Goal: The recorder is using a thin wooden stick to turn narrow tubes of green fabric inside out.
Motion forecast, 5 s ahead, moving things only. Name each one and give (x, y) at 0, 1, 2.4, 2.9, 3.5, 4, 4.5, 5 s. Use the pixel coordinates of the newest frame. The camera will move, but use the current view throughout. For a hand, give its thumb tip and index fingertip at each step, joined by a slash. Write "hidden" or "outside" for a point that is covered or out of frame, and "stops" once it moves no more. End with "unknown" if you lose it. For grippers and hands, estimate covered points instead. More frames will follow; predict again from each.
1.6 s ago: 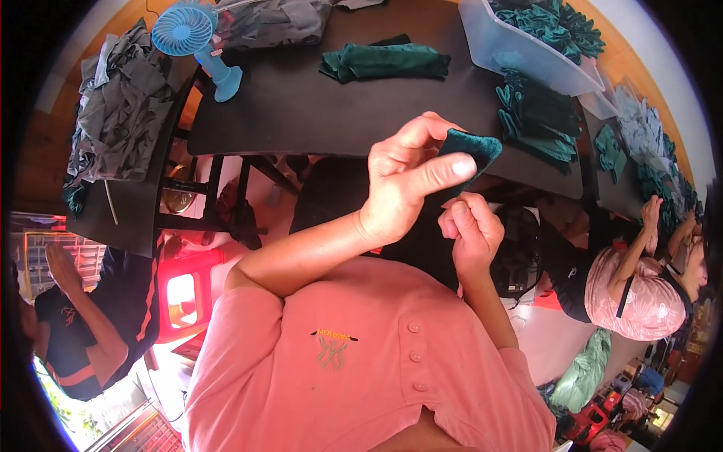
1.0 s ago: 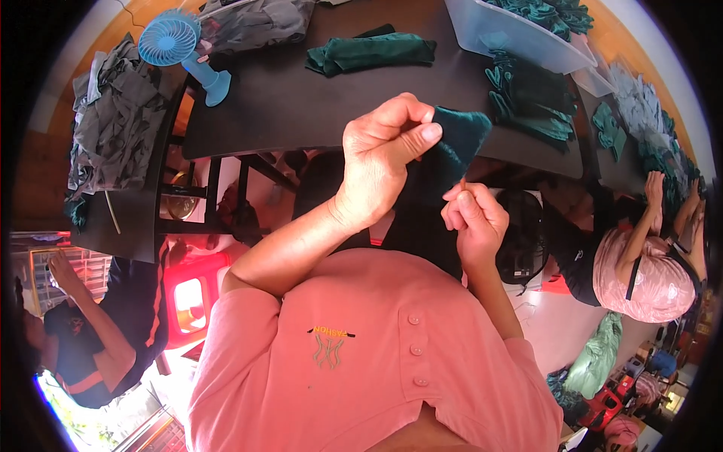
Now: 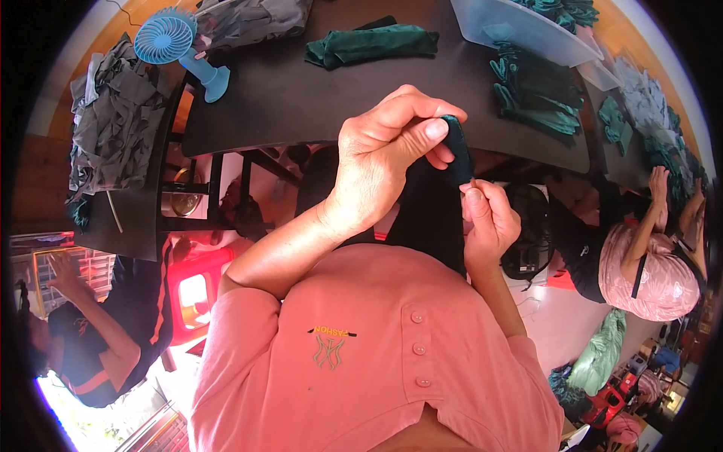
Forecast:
thin wooden stick: (472, 183) hidden (462, 196) (461, 196) (458, 196) (462, 184) (465, 171) hidden
green fabric tube: (456, 149) (439, 176) hidden (445, 185) (448, 161) (449, 142) (453, 143) (467, 139)
left hand: (442, 126)/(456, 121) (437, 145)/(440, 147) (443, 173)/(480, 169) (416, 150)/(450, 139) (445, 183)/(466, 177) (435, 208)/(450, 193) (481, 128)/(471, 112) (492, 161)/(477, 150)
right hand: (469, 191)/(465, 187) (464, 203)/(458, 209) (469, 203)/(461, 213) (472, 204)/(461, 206) (465, 202)/(455, 203) (465, 171)/(456, 167) (472, 177)/(459, 173) (448, 194)/(435, 188)

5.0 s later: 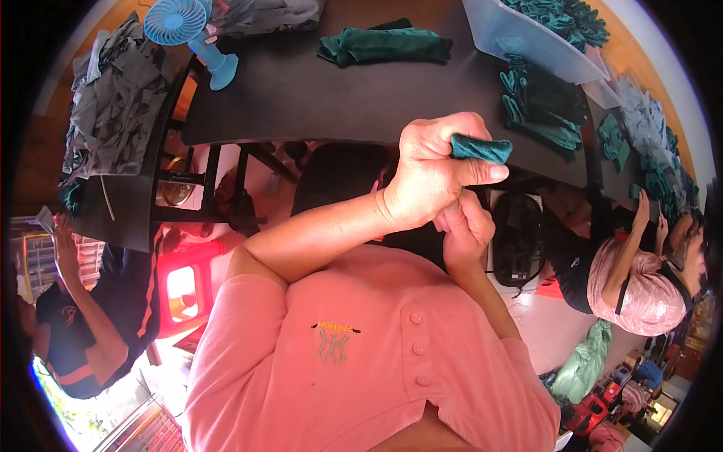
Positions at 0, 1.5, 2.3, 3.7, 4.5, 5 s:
green fabric tube: (479, 150) (466, 159) (452, 169) (446, 180) stops
left hand: (501, 174)/(489, 162) (462, 140)/(470, 122) (458, 151)/(462, 134) (463, 148)/(471, 135) (460, 141)/(466, 132) (457, 152)/(464, 138)
right hand: (453, 201)/(440, 195) (478, 197)/(466, 194) (467, 198)/(461, 193) (456, 204)/(443, 214) (458, 203)/(447, 207) (456, 202)/(445, 206)

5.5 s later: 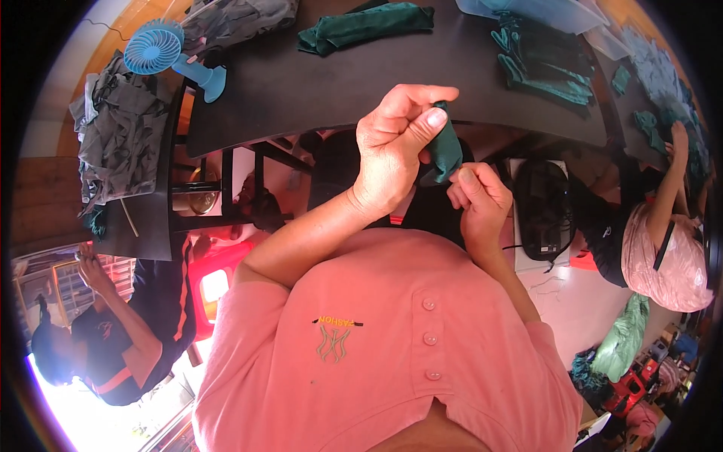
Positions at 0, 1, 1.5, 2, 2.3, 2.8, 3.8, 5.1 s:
thin wooden stick: hidden hidden hidden hidden (462, 165) (391, 118) (457, 164) (614, 211)
green fabric tube: (445, 147) (461, 146) (453, 138) (450, 145) (424, 137) (411, 166) (402, 240) (473, 219)
left hand: (444, 111)/(453, 101) (453, 129)/(462, 127) (433, 128)/(439, 139) (428, 144)/(432, 154) (397, 122)/(406, 130) (388, 142)/(413, 142) (399, 212)/(395, 219) (460, 174)/(470, 170)
right hand: (464, 171)/(456, 177) (482, 173)/(474, 174) (472, 175)/(465, 178) (466, 178)/(461, 183) (469, 175)/(467, 178) (404, 156)/(415, 127) (422, 218)/(426, 184) (556, 216)/(563, 165)

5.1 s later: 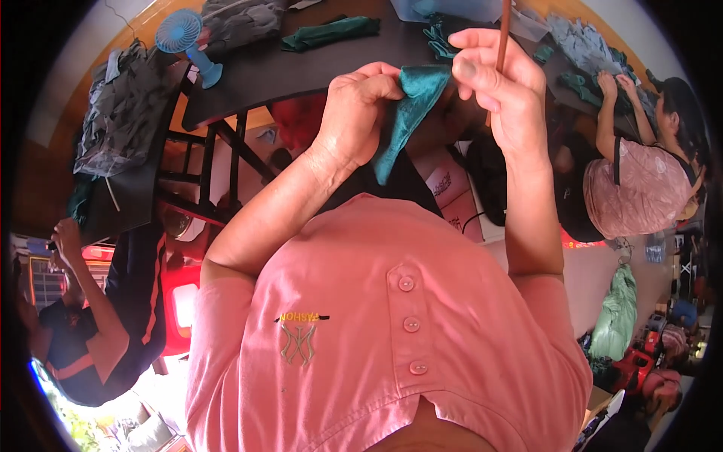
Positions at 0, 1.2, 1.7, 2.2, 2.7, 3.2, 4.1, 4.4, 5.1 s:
thin wooden stick: (500, 56) (489, 33) (480, 42) (397, 110) (375, 119) (366, 122) (345, 114) (341, 108) (343, 105)
green fabric tube: (411, 111) (469, 46) (467, 47) hidden hidden hidden hidden hidden hidden
bundle of green fabric tubes: (330, 33) (330, 33) (330, 33) (316, 49) (315, 34) stops
left hand: (397, 88)/(404, 86) (447, 45)/(449, 23) (408, 51)/(415, 39) (299, 61)/(304, 57) (306, 57)/(306, 59) (284, 62)/(280, 62) (292, 74)/(288, 75) (287, 71)/(286, 71) (297, 78)/(294, 79)
right hand: (457, 66)/(455, 47) (497, 40)/(501, 38) (490, 44)/(490, 37) (402, 113)/(395, 130) (375, 117)/(371, 129) (367, 119)/(363, 132) (335, 105)/(334, 120) (326, 96)/(329, 110) (330, 92)/(330, 106)

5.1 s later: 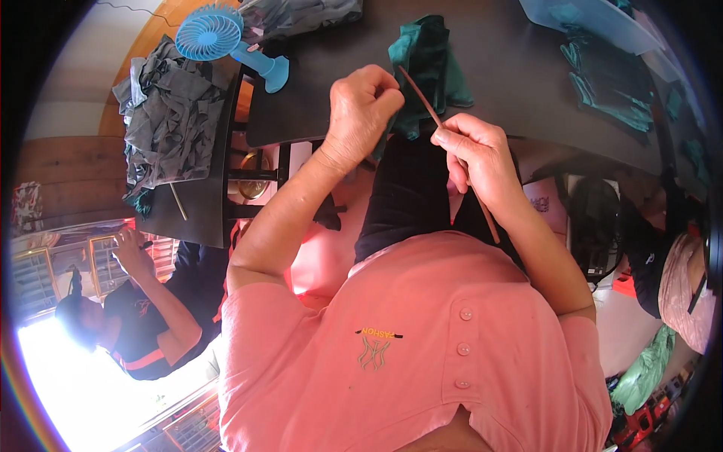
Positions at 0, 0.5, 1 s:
thin wooden stick: (456, 153) (476, 172) (474, 179)
green fabric tube: (398, 86) (414, 93) (408, 99)
left hand: (395, 95)/(391, 93) (410, 98)/(409, 96) (402, 108)/(400, 105)
right hand: (442, 132)/(439, 146) (467, 163)/(464, 175) (461, 169)/(460, 183)

